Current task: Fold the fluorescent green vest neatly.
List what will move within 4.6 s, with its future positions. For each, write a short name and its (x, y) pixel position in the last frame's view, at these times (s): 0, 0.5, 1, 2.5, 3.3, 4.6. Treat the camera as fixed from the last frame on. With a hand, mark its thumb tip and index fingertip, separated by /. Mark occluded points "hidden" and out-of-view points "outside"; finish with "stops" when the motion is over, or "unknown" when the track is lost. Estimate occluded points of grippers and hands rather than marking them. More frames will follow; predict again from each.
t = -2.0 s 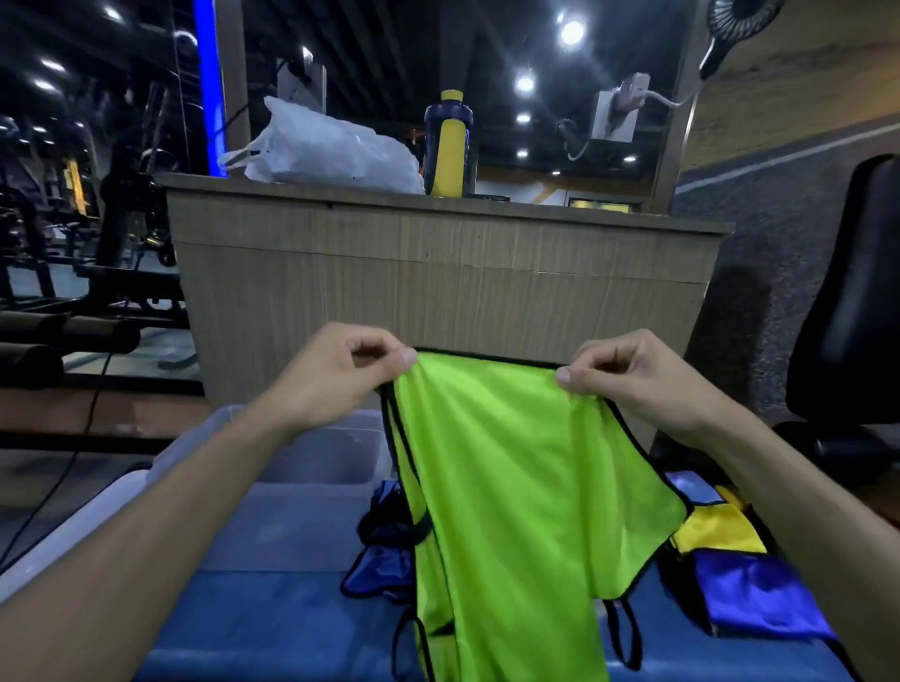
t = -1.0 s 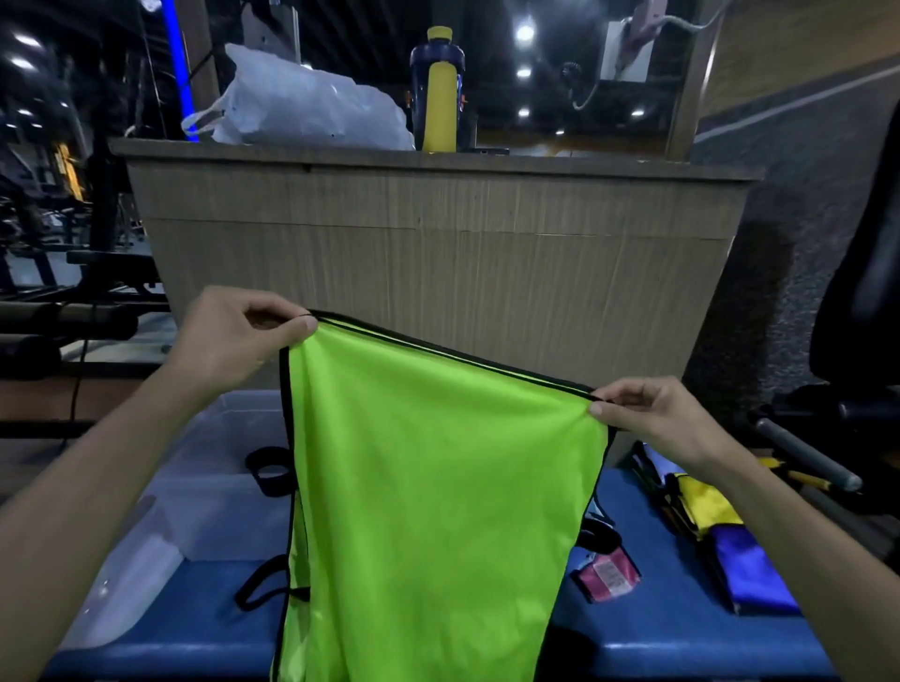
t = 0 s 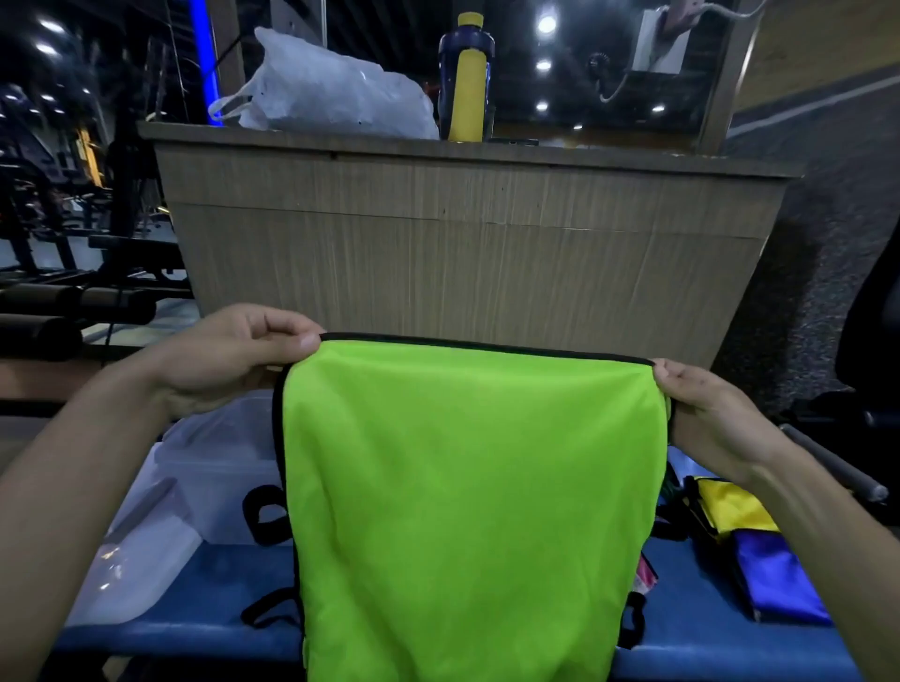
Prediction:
fluorescent green vest: (471, 541) (481, 601) (485, 608) (507, 595) (604, 629) (854, 560)
left hand: (325, 354)/(329, 358) (485, 427)/(485, 428) (476, 413)/(496, 403) (525, 382)/(503, 393) (512, 389)/(502, 382) (713, 361)/(731, 360)
right hand: (642, 365)/(620, 381) (492, 426)/(495, 447) (485, 432)/(494, 414) (590, 419)/(557, 408) (667, 423)/(641, 416) (864, 275)/(862, 306)

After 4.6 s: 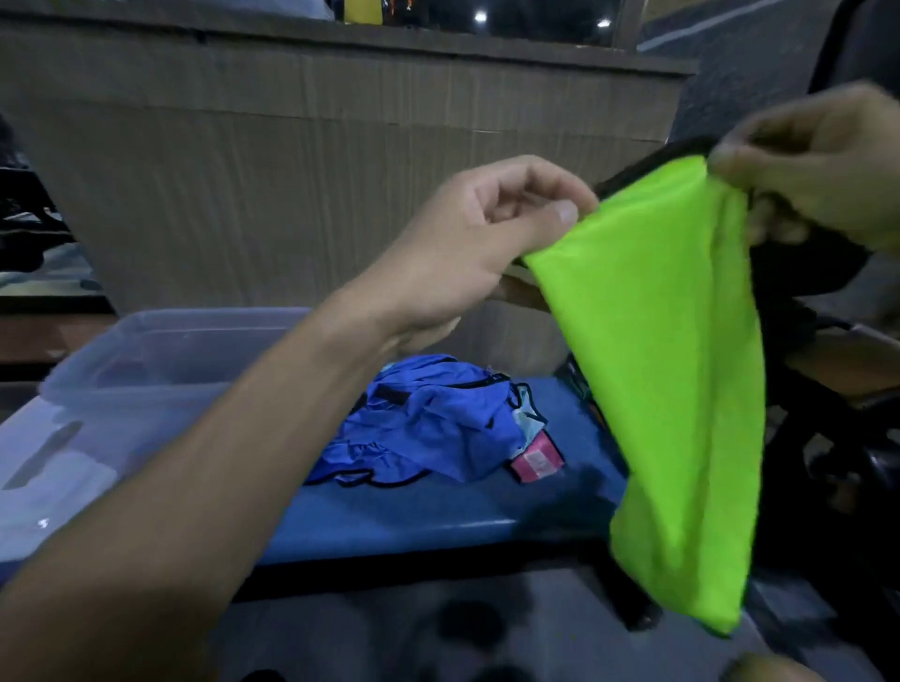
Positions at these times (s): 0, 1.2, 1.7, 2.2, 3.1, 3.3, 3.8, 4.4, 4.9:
fluorescent green vest: (675, 394) (485, 458) (472, 451) (464, 449) (483, 445) (488, 443) (490, 443) stops
left hand: (562, 223)/(578, 221) (417, 418)/(414, 405) (535, 482)/(529, 464) (534, 480)/(528, 466) (662, 450)/(669, 441) (664, 444)/(669, 434) (670, 452)/(675, 442) (681, 447)/(689, 438) (691, 439)/(694, 428)
right hand: (706, 140)/(708, 175) (470, 381)/(464, 375) (683, 457)/(704, 481) (680, 456)/(696, 465) (686, 469)/(689, 455) (699, 459)/(697, 450) (682, 466)/(700, 459) (693, 462)/(705, 466) (686, 451)/(688, 460)

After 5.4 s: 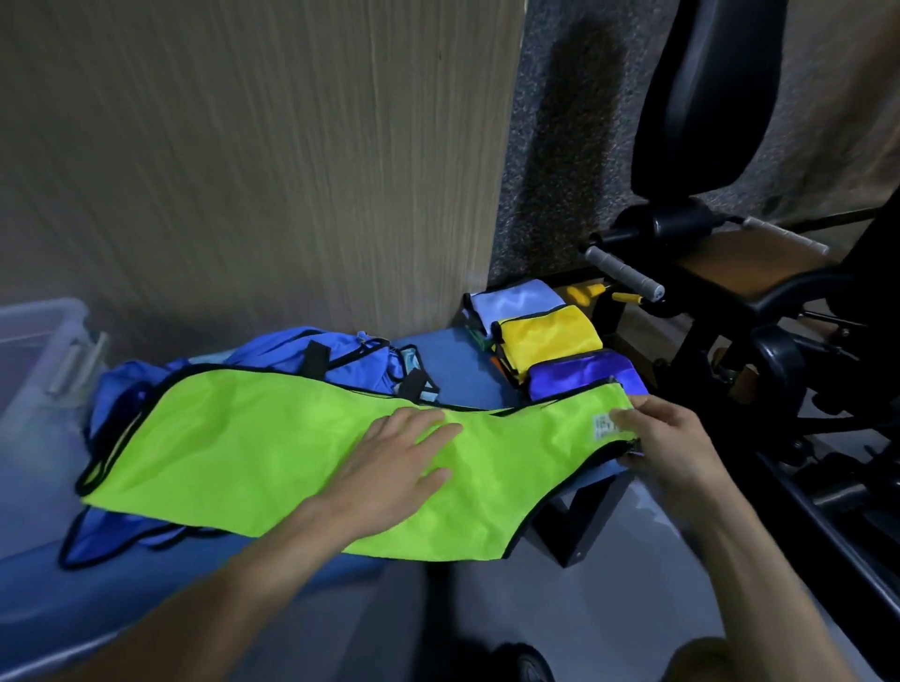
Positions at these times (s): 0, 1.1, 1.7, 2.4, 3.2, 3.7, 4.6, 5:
fluorescent green vest: (345, 457) (283, 458) (281, 457) (283, 456) (286, 455) (260, 453) stops
left hand: (451, 470)/(460, 426) (182, 378)/(211, 389) (197, 402)/(216, 391) (189, 402)/(199, 367) (147, 416)/(151, 393) (173, 419)/(184, 397) (328, 460)/(313, 395) (314, 449)/(303, 390)
right hand: (611, 417)/(604, 416) (196, 379)/(225, 355) (184, 375)/(190, 354) (195, 371)/(184, 367) (184, 378)/(197, 369) (221, 358)/(223, 352) (349, 410)/(381, 434) (346, 396)/(372, 427)

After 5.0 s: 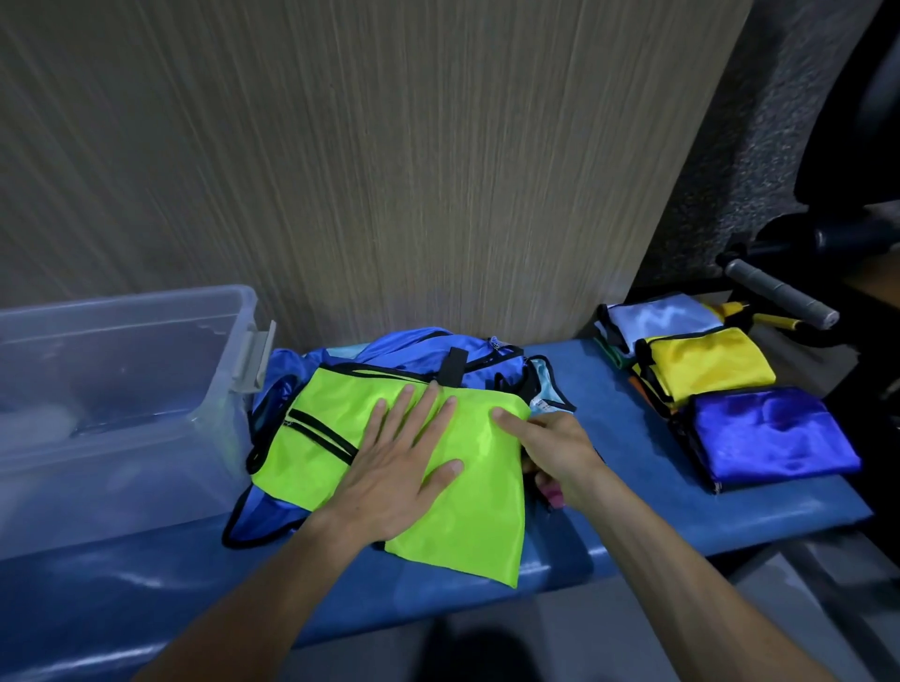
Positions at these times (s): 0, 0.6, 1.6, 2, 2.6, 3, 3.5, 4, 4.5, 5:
fluorescent green vest: (408, 464) (492, 454) (504, 462) (490, 459) (485, 460) (487, 456) (484, 455) (475, 449) (421, 439) (417, 434)
left hand: (459, 461)/(449, 397) (511, 466)/(505, 403) (449, 377)/(447, 357) (539, 469)/(523, 408) (527, 475)/(518, 405) (504, 453)/(503, 398) (541, 469)/(520, 400) (529, 467)/(522, 396) (412, 385)/(412, 398) (399, 392)/(398, 383)
right hand: (490, 407)/(515, 444) (556, 378)/(578, 391) (573, 404)/(606, 419) (514, 378)/(524, 356) (505, 366)/(512, 347) (530, 357)/(552, 354) (580, 428)/(620, 442) (541, 410)/(538, 413) (377, 414)/(412, 368) (410, 527)/(411, 479)

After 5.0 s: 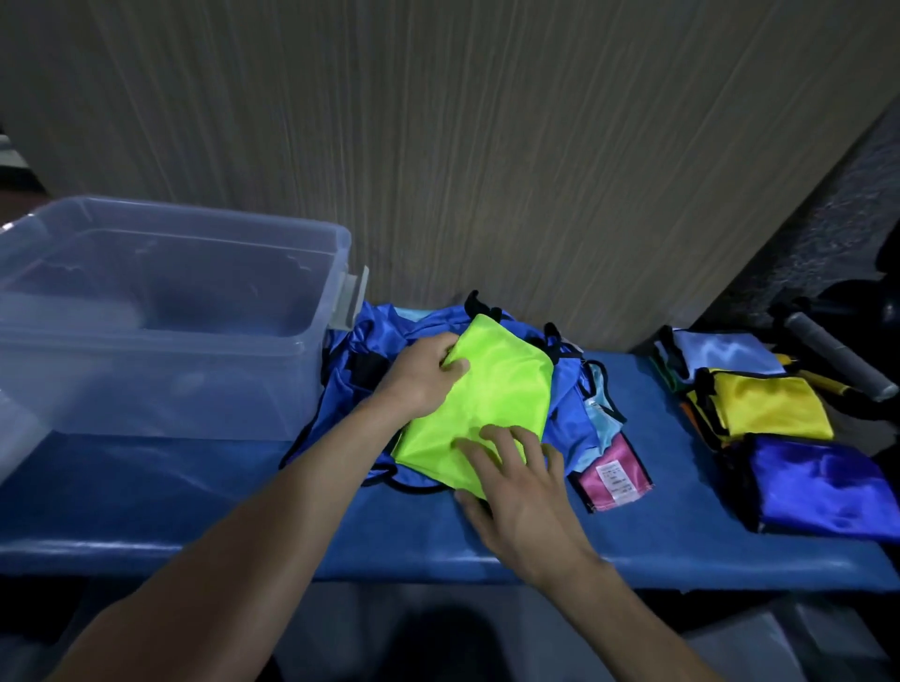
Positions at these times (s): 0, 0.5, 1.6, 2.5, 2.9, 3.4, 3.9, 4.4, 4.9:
fluorescent green vest: (478, 408) (482, 404) (484, 393) (509, 429) (509, 404) (491, 401) (500, 409) (503, 407) (494, 409)
left hand: (466, 363)/(465, 355) (462, 430)/(471, 419) (421, 447)/(447, 434) (461, 327)/(478, 296) (466, 309)/(483, 286) (443, 337)/(462, 323) (530, 403)/(538, 402) (512, 455)/(518, 447) (490, 480)/(498, 437)
right hand: (460, 494)/(465, 449) (484, 499)/(470, 442) (500, 471)/(491, 451) (568, 350)/(564, 357) (528, 392)/(543, 353) (527, 415)/(553, 369) (534, 495)/(539, 452) (554, 492)/(545, 486) (546, 550)/(533, 514)

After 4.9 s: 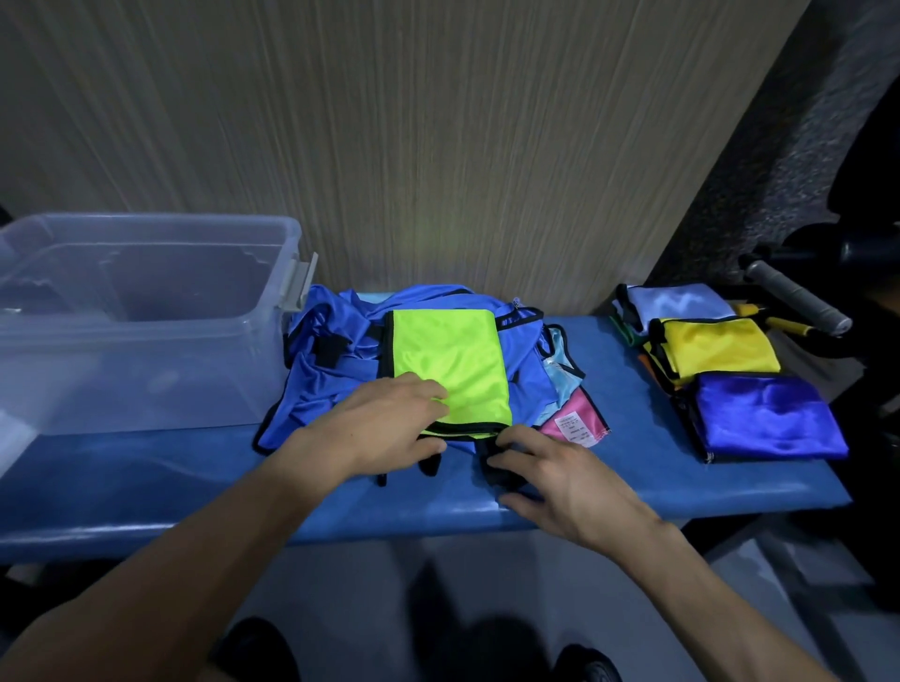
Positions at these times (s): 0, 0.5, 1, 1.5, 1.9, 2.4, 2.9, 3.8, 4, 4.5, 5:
left hand: (447, 437)/(456, 399) (473, 437)/(503, 410) (485, 432)/(488, 431) (475, 441)/(491, 409) (468, 441)/(464, 450) (420, 406)/(418, 405) (392, 441)/(383, 440) (405, 453)/(406, 453) (392, 443)/(403, 446) (403, 403)/(403, 412) (409, 445)/(414, 409)
right hand: (503, 495)/(492, 465) (518, 475)/(495, 467) (507, 456)/(492, 423) (499, 449)/(496, 443) (490, 402)/(492, 404) (491, 413)/(489, 395) (444, 446)/(462, 399) (447, 452)/(464, 419) (451, 452)/(454, 415) (456, 477)/(450, 425) (484, 442)/(462, 391)

